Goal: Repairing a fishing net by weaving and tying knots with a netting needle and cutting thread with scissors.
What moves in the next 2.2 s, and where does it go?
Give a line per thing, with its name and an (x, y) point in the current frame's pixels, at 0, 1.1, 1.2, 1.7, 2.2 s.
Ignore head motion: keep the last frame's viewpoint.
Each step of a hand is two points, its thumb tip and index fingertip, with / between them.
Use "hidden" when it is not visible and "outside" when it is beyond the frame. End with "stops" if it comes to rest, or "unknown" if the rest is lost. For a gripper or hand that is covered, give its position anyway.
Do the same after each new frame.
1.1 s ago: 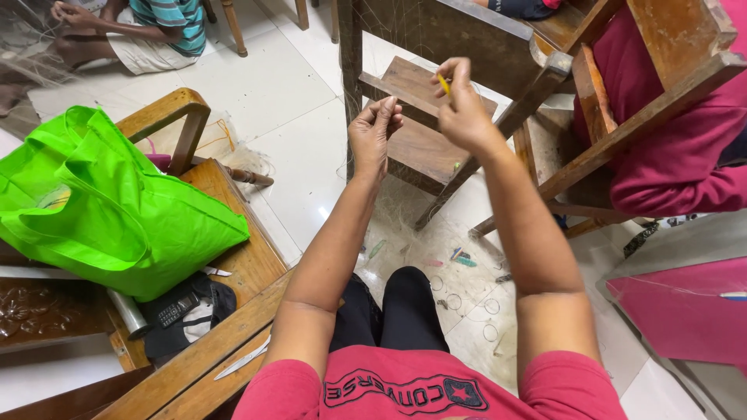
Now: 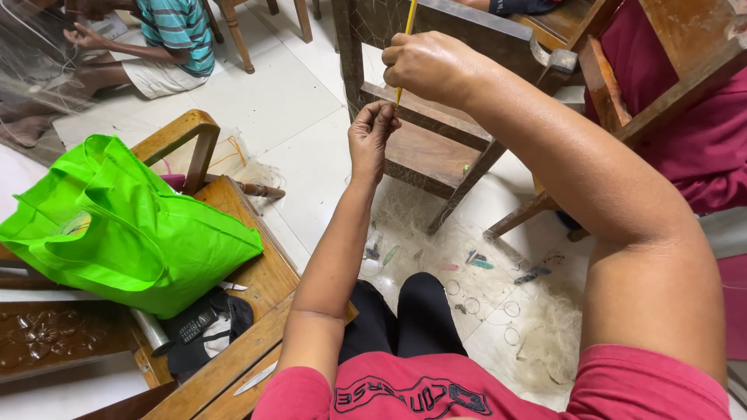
yellow netting needle: (405, 47) (385, 156) (378, 168) (292, 248) (236, 218)
right hand: (408, 83)/(405, 84) (371, 189)/(367, 188) (350, 215)/(351, 214) (290, 253)/(281, 251) (242, 224)/(227, 216)

